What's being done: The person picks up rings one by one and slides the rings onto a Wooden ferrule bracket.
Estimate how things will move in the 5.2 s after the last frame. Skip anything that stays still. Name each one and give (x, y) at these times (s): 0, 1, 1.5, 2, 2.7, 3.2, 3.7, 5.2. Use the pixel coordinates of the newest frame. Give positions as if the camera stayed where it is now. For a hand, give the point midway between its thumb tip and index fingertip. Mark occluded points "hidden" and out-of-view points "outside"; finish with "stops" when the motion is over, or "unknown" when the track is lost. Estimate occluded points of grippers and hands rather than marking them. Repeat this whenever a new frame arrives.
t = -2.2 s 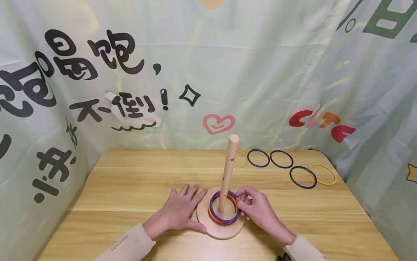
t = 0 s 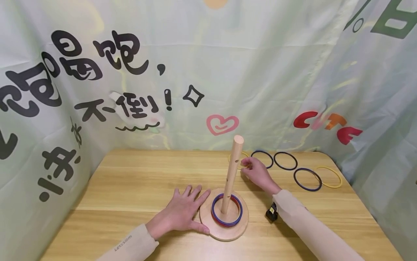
yellow plastic ring: (240, 160) (245, 171) (249, 176) (255, 178) (263, 150) (240, 155) (229, 178) (227, 207)
right hand: (246, 167) (249, 177) (256, 174) (269, 167) (275, 142) (257, 147) (243, 170) (239, 200)

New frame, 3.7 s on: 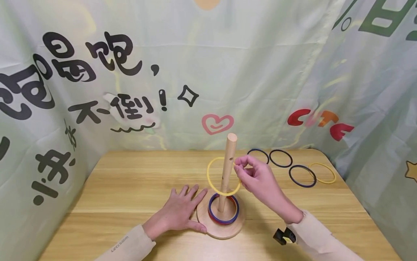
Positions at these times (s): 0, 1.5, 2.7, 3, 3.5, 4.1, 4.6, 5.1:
yellow plastic ring: (224, 176) (224, 206) stops
blue plastic ring: (302, 176) (302, 176) (302, 176) (302, 176) (302, 176) (298, 177) (291, 180) (281, 189)
right hand: (238, 168) (235, 198) (278, 184) (291, 182) (299, 182) (298, 186) (293, 183) (287, 184)

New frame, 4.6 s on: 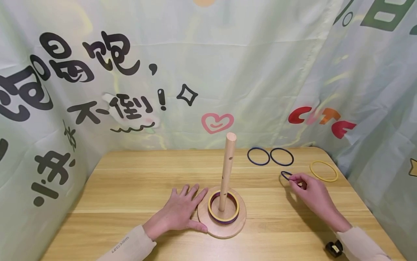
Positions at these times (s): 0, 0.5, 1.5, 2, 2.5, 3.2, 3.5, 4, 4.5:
blue plastic ring: (293, 179) (282, 188) (265, 183) (258, 163) (243, 150) (229, 163) (226, 172) (224, 185) (222, 196)
right hand: (294, 182) (288, 183) (280, 172) (275, 153) (260, 141) (245, 155) (242, 163) (239, 176) (236, 187)

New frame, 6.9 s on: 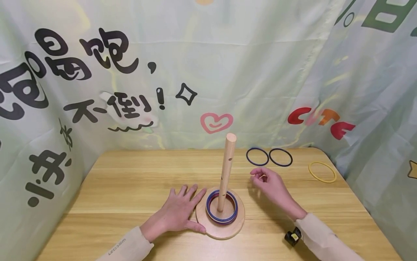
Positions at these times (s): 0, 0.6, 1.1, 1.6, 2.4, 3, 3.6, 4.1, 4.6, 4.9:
blue plastic ring: (257, 157) (257, 157) (258, 158) (258, 163) (259, 167) (261, 171) (263, 175) (261, 157) (243, 152) (233, 155)
right hand: (256, 177) (263, 165) (261, 168) (259, 171) (265, 171) (275, 169) (280, 165) (280, 149) (261, 143) (252, 146)

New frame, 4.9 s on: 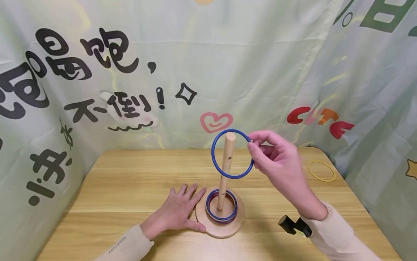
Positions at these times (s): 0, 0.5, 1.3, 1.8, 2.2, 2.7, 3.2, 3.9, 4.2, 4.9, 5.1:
blue plastic ring: (233, 154) (226, 166) (221, 191) (221, 199) (221, 203) stops
right hand: (251, 145) (243, 157) (236, 182) (235, 191) (234, 195) (241, 191) (259, 179) (281, 160) (280, 161) (277, 165) (276, 163)

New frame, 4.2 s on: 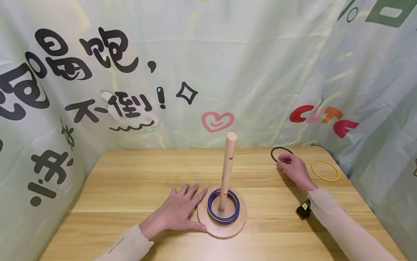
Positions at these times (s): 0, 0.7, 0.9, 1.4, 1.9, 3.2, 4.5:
blue plastic ring: (283, 156) (280, 158) (277, 159) (267, 168) (262, 182) (238, 149) (222, 193)
right hand: (282, 160) (280, 164) (279, 162) (274, 166) (273, 172) (256, 139) (235, 183)

